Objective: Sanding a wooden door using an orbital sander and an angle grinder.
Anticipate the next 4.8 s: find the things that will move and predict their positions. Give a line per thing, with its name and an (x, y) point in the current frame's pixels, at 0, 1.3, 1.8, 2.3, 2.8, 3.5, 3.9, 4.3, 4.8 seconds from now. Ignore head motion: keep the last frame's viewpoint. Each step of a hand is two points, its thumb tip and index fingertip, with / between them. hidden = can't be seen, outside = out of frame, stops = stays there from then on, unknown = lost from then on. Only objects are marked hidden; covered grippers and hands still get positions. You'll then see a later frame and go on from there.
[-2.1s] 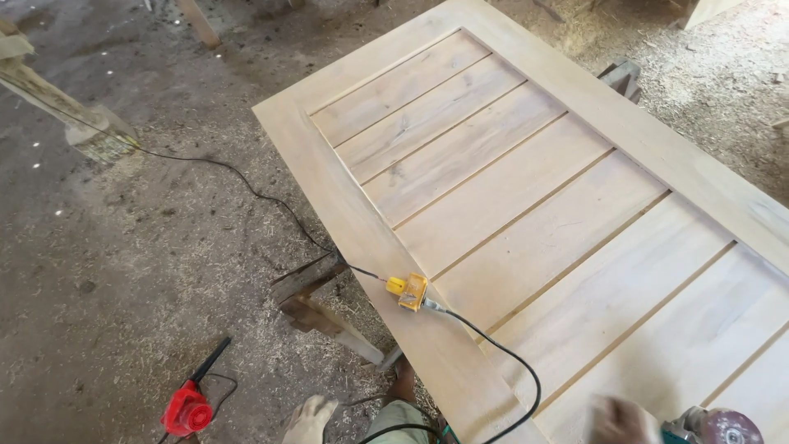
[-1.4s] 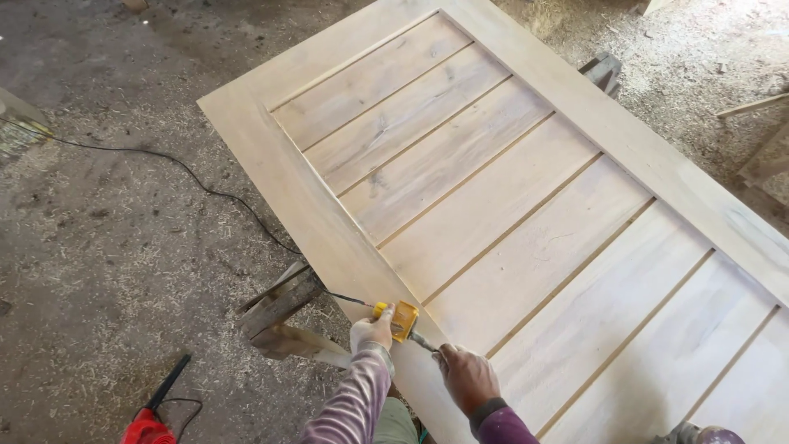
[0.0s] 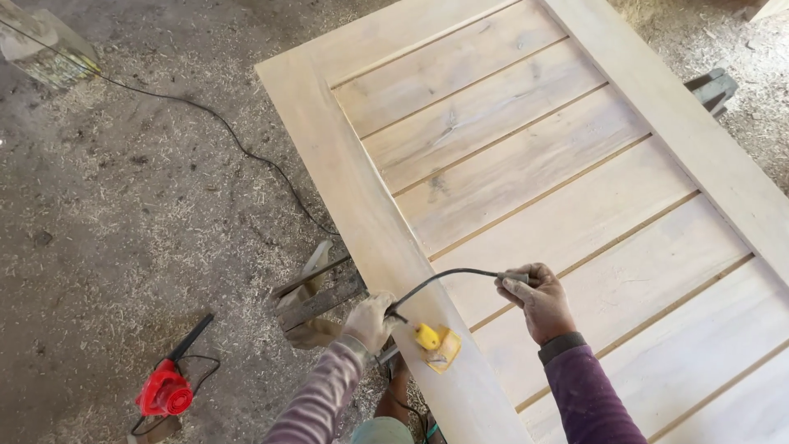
yellow extension socket with cord: (439, 345) (463, 292) (457, 303) (436, 317) stops
black power cord with grey plug: (452, 271) (436, 340) (425, 314) (394, 290) (387, 322) (402, 325) (405, 325) (412, 326) (408, 331)
left hand: (390, 318)/(391, 307) (438, 309)/(437, 293) (416, 322)/(428, 329) (403, 306)/(408, 327) (367, 284)/(362, 276) (397, 339)/(400, 327) (399, 346)/(382, 322) (389, 343)/(367, 331) (370, 353)/(355, 360)
right hand: (511, 277)/(517, 271) (452, 387)/(457, 375) (434, 331)/(427, 333) (429, 300)/(419, 295) (414, 331)/(411, 333) (413, 312)/(410, 317) (422, 314)/(413, 318) (450, 303)/(445, 314) (464, 296)/(457, 310)

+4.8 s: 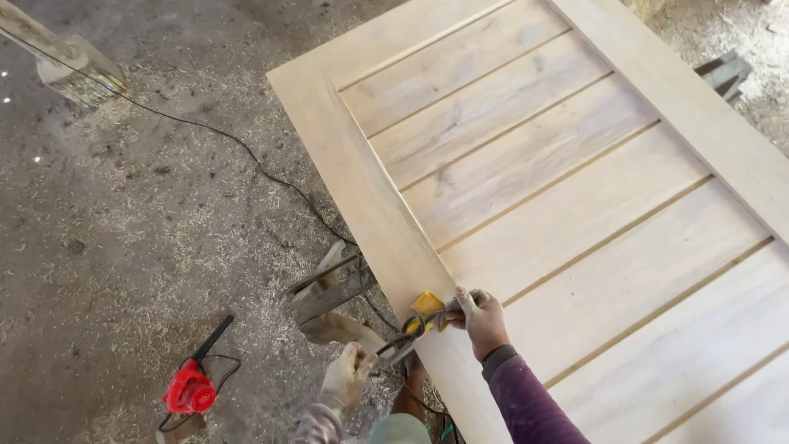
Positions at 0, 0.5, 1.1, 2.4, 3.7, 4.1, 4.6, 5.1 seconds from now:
yellow extension socket with cord: (425, 310) (441, 312) (467, 351) (442, 285) (482, 363) (452, 308) (462, 273) (462, 273)
black power cord with grey plug: (413, 329) (458, 327) (472, 364) (493, 357) (490, 381) (488, 362) (460, 338) (448, 314)
left hand: (375, 352)/(362, 359) (440, 325)/(425, 296) (461, 355)/(451, 326) (432, 278)/(428, 253) (475, 386)/(481, 340) (461, 334)/(460, 299) (449, 296)/(437, 265) (431, 356)/(424, 362)
right hand: (463, 291)/(458, 305) (453, 334)/(451, 323) (476, 367)/(464, 356) (526, 358)/(518, 333) (493, 355)/(494, 370) (493, 325)/(485, 324) (477, 344)/(469, 340) (480, 310)/(464, 311)

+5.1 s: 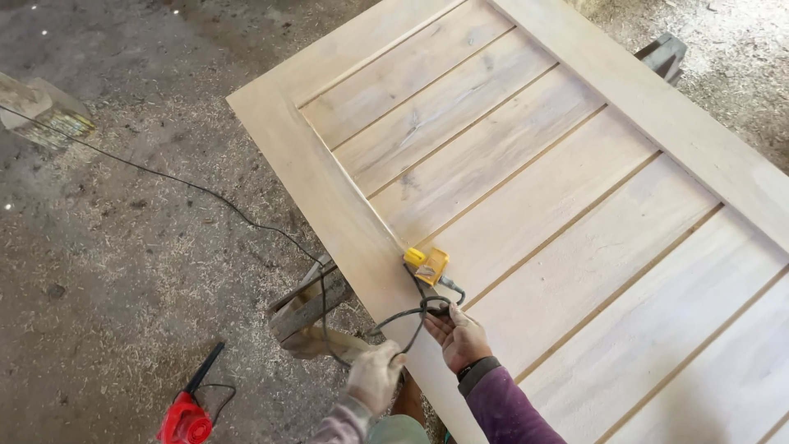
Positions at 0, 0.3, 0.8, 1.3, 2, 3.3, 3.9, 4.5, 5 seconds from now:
yellow extension socket with cord: (429, 265) (429, 265) (429, 265) (429, 265) (429, 265) (386, 265) (347, 184) (456, 320) (413, 216)
black power cord with grey plug: (419, 313) (420, 316) (422, 327) (426, 332) (441, 320) (431, 345) (407, 310) (452, 251) (405, 283)
left hand: (406, 356)/(400, 364) (396, 347)/(376, 330) (417, 356)/(400, 327) (420, 350)/(419, 346) (432, 328)/(429, 338) (410, 300)/(407, 299) (359, 226)/(355, 219) (394, 344)/(402, 342) (393, 271)/(402, 269)
right hand: (450, 306)/(435, 309) (451, 307)/(438, 309) (436, 335)/(428, 326) (430, 345)/(427, 322) (425, 363)/(422, 355) (451, 418)/(439, 390) (475, 417)/(470, 406) (514, 279)/(500, 265) (435, 333)/(425, 295)

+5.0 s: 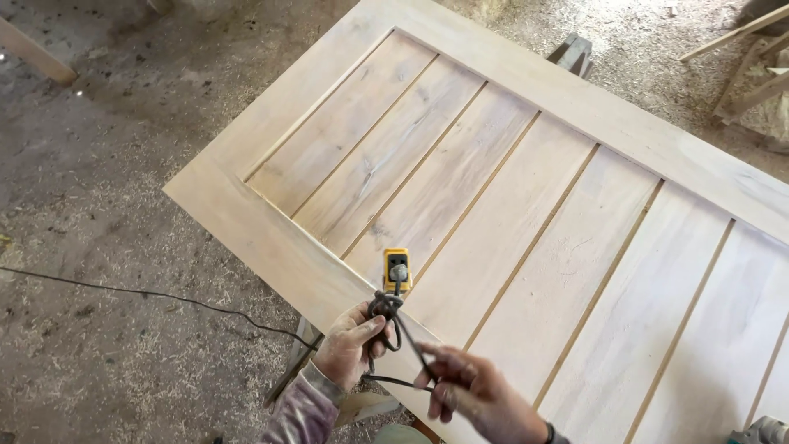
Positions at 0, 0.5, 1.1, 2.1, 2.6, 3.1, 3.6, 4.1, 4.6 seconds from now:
yellow extension socket with cord: (397, 270) (413, 282) (412, 316) (399, 284) (366, 287) (371, 305) (377, 301) (377, 295) (377, 295)
black power cord with grey plug: (401, 333) (407, 335) (443, 317) (431, 314) (435, 321) (443, 367) (456, 359) (429, 368) (420, 337)
left hand: (386, 321)/(393, 316) (386, 318)/(392, 318) (383, 346)/(391, 342) (357, 303)/(366, 316) (353, 307)/(352, 308) (348, 338)/(346, 347) (383, 352)/(373, 341) (382, 346)/(378, 354) (385, 344)/(367, 341)
right hand: (444, 382)/(425, 342) (431, 379)/(416, 362) (468, 341)/(462, 328) (492, 332)/(478, 326) (540, 350)/(531, 342) (535, 379)/(528, 382) (528, 376)/(529, 374) (449, 364)/(451, 353) (438, 330)/(451, 323)

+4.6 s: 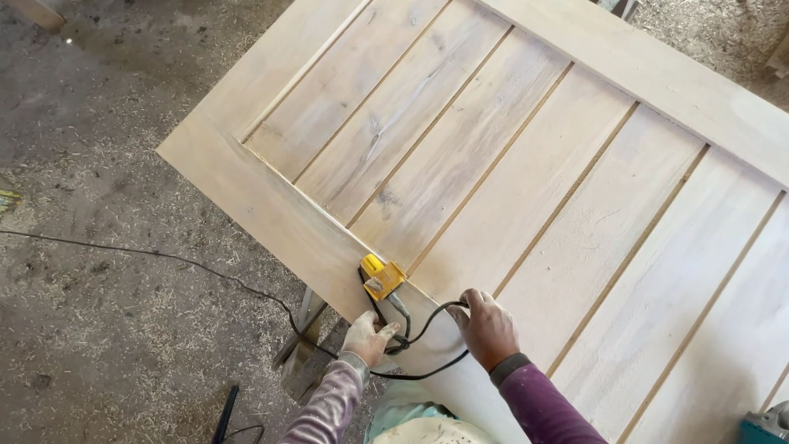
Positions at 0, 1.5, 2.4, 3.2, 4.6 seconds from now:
yellow extension socket with cord: (382, 277) (382, 277) (382, 277) (383, 269) (426, 293)
black power cord with grey plug: (432, 317) (435, 309) (434, 300) (421, 298) (409, 348)
left hand: (395, 323)/(376, 319) (441, 354)/(431, 374) (392, 330)/(380, 326) (390, 278)/(354, 278) (380, 333)/(369, 325)
right hand: (450, 312)/(464, 303) (489, 312)/(483, 323) (479, 282)/(471, 291) (452, 264)/(443, 268) (454, 296)/(442, 299)

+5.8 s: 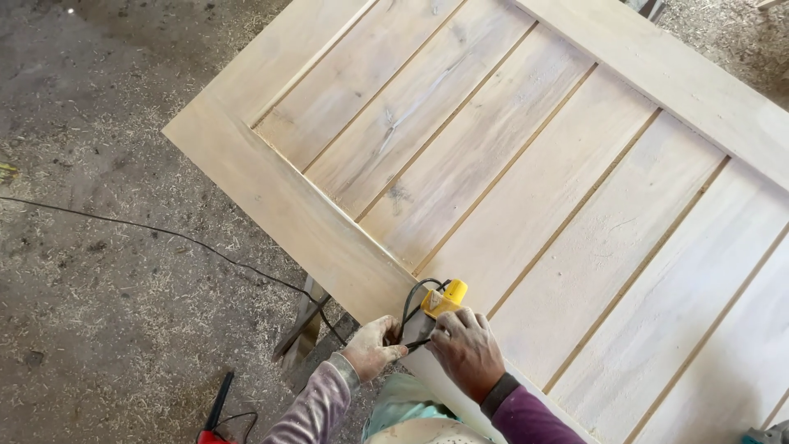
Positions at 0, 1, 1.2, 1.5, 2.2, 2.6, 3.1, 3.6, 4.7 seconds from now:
yellow extension socket with cord: (444, 300) (444, 300) (444, 300) (444, 300) (444, 300) (444, 300) (470, 269) (469, 306) (431, 337)
black power cord with grey plug: (413, 344) (441, 345) (454, 343) (439, 314) (459, 289) (461, 268) (455, 310) (430, 354) (406, 365)
left hand: (407, 350)/(406, 342) (417, 331)/(414, 318) (419, 337)/(417, 328) (434, 347)/(440, 347) (461, 335)/(463, 326) (443, 298)/(430, 266) (436, 292)/(433, 255) (426, 312)/(443, 292) (389, 390)/(378, 390)
right hand: (427, 350)/(434, 341) (475, 331)/(473, 326) (502, 316)/(507, 307) (456, 318)/(451, 304) (483, 305)/(477, 297) (483, 284)/(482, 281) (474, 273)/(475, 277) (462, 284)/(454, 291) (455, 360)/(445, 297)

